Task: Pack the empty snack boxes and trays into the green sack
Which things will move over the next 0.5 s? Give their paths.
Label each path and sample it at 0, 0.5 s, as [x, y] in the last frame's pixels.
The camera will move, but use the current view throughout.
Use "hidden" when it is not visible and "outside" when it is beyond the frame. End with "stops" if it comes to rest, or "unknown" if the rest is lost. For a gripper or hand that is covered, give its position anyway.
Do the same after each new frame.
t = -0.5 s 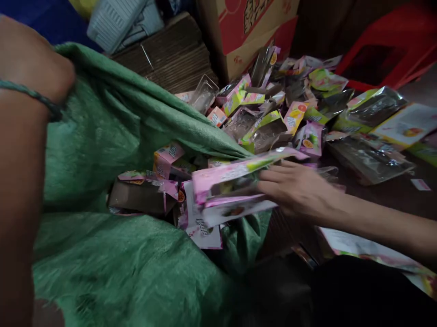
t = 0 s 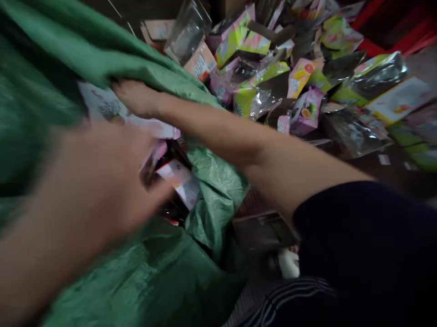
pink and green snack box: [201, 139] [177, 125]
pink and yellow snack box: [263, 233] [276, 218]

